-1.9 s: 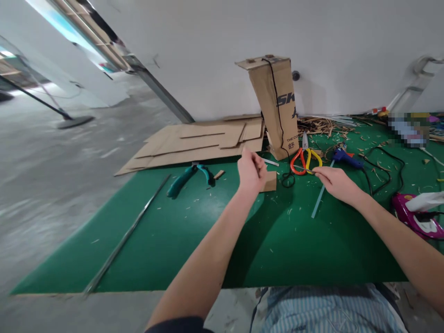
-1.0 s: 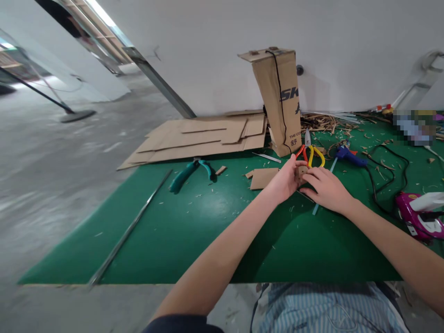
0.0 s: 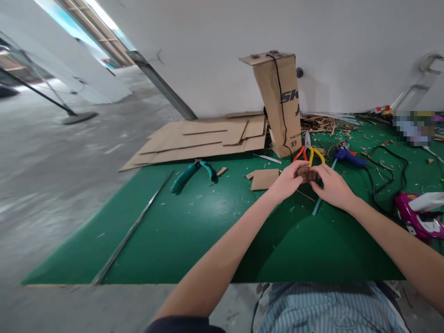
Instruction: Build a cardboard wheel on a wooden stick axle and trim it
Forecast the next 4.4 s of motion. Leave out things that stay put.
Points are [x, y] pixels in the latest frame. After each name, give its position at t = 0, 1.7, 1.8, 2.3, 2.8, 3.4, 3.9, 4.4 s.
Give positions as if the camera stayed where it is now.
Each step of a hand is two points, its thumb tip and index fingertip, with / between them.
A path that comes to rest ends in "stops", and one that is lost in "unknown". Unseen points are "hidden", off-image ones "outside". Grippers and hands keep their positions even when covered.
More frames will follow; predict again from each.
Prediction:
wooden chopstick: hidden hidden hidden hidden [322, 95] [316, 166] [318, 168] [320, 164]
wooden chopstick: hidden hidden hidden hidden [321, 95] [315, 166] [317, 167] [317, 164]
clear chopstick wrapper with green print: hidden hidden hidden hidden [324, 92] [317, 156] [318, 169] [317, 177]
left hand: [306, 179]/[311, 165] [310, 185]/[315, 174] [310, 186]/[314, 175] [310, 186]/[315, 175] [308, 185]/[311, 170] [318, 158]/[321, 152] [319, 169]/[317, 174] [318, 177]/[316, 183]
right hand: [313, 183]/[308, 173] [306, 113]/[305, 115] [306, 113]/[306, 113] [307, 113]/[307, 113] [336, 78]/[335, 78] [328, 128]/[324, 131] [319, 149]/[325, 156] [316, 156]/[325, 161]

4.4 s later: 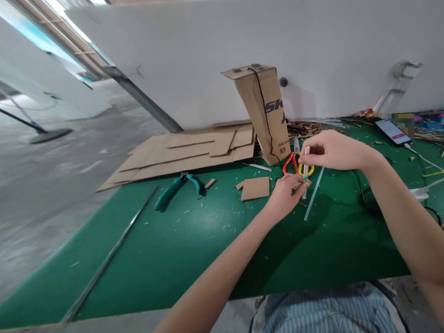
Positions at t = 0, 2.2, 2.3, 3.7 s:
wooden chopstick: [307, 170] hidden [370, 137] [292, 169]
wooden chopstick: [305, 170] hidden [369, 135] [290, 168]
left hand: [307, 183]/[306, 189] [325, 124]/[329, 109] [327, 143]/[332, 126] [295, 177]/[293, 186]

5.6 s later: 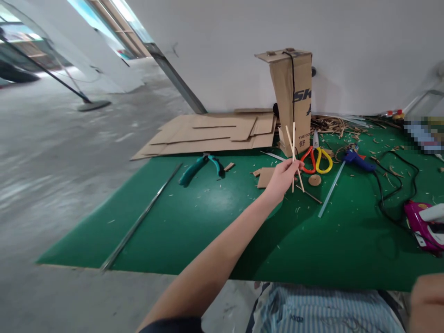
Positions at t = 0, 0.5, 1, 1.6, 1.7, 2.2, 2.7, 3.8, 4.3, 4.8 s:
teal-handled cutting pliers: [203, 165] [203, 165] [203, 165] [203, 165] [203, 165] [203, 165] [188, 183] [342, 170] [356, 164] [352, 168]
wooden chopstick: [293, 157] [302, 162] [292, 166] [306, 157] [313, 158] [322, 175] [312, 189] [284, 185] stops
wooden chopstick: [295, 159] [300, 162] [290, 162] [305, 156] [312, 156] [321, 174] [283, 182] stops
left hand: [299, 161]/[302, 167] [306, 167]/[305, 171] [300, 160]/[296, 173] [304, 163]/[305, 175] [310, 167]/[308, 179] [243, 149]/[235, 151] [223, 159]/[207, 153] [333, 190]/[332, 178] [289, 181]/[285, 183] [287, 179]/[284, 179]

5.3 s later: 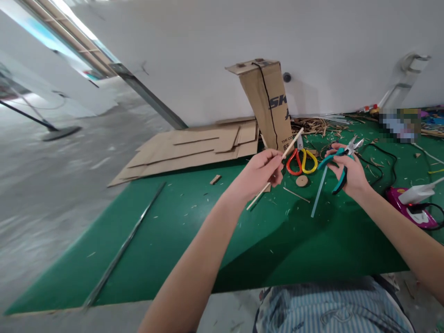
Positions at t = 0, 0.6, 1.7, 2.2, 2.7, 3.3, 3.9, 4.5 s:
teal-handled cutting pliers: [342, 160] [330, 165] [310, 170] [292, 150] [294, 151] [298, 152] [294, 164] [293, 171]
wooden chopstick: [279, 163] [296, 145] [273, 116] [268, 118] [277, 131] [279, 132] [277, 141] [280, 156]
left hand: [282, 159]/[281, 163] [298, 158]/[298, 151] [286, 120]/[285, 121] [282, 123]/[277, 123] [290, 133]/[286, 134] [290, 137]/[285, 135] [269, 114]/[278, 120] [245, 119]/[255, 152]
right hand: [334, 158]/[335, 149] [323, 174]/[321, 161] [304, 180]/[300, 167] [290, 162]/[290, 151] [286, 162]/[286, 153] [287, 164]/[286, 155] [278, 167]/[279, 169] [267, 171]/[274, 181]

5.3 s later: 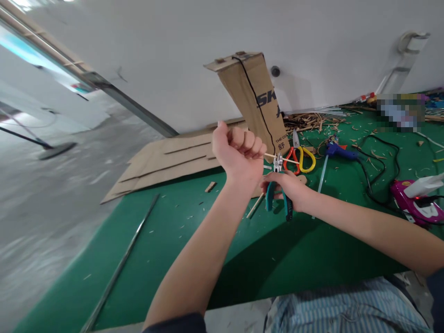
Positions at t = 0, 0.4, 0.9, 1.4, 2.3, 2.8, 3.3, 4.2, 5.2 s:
wooden chopstick: [267, 154] [272, 156] [271, 157] [265, 154] [267, 155] [270, 156] [272, 161] stops
left hand: [220, 110]/[234, 153] [223, 114]/[239, 154] [225, 116]/[238, 154] [218, 118]/[230, 152] [220, 119]/[234, 154] [226, 116]/[239, 155] [234, 121]/[246, 157] [247, 124]/[250, 157] [242, 127]/[250, 159]
right hand: [262, 180]/[266, 182] [262, 180]/[269, 180] [261, 179]/[269, 179] [266, 180]/[271, 178] [268, 178]/[270, 179] [263, 170]/[271, 181] [263, 170]/[271, 187] [265, 173]/[271, 182] [268, 176]/[273, 182]

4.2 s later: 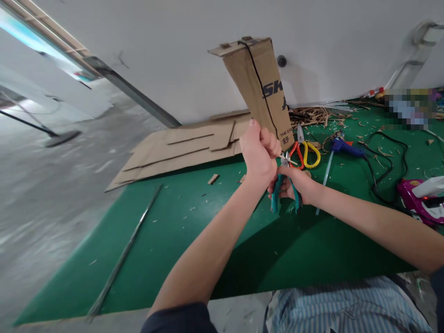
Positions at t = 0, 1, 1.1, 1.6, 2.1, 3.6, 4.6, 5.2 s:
wooden chopstick: [281, 156] [279, 156] [279, 157] [279, 153] [273, 149] [279, 155] [279, 156] hidden
left hand: [252, 114]/[255, 149] [247, 117]/[255, 151] [245, 118]/[255, 151] [231, 107]/[255, 149] [206, 100]/[244, 144] [220, 93]/[250, 146] [219, 95]/[252, 147] [239, 103]/[262, 151]
right hand: [269, 167]/[274, 176] [272, 169]/[276, 176] [274, 171]/[277, 176] [275, 172]/[276, 172] [276, 174]/[275, 177] [278, 179]/[276, 178] [279, 179]/[278, 178] [269, 168]/[275, 184]

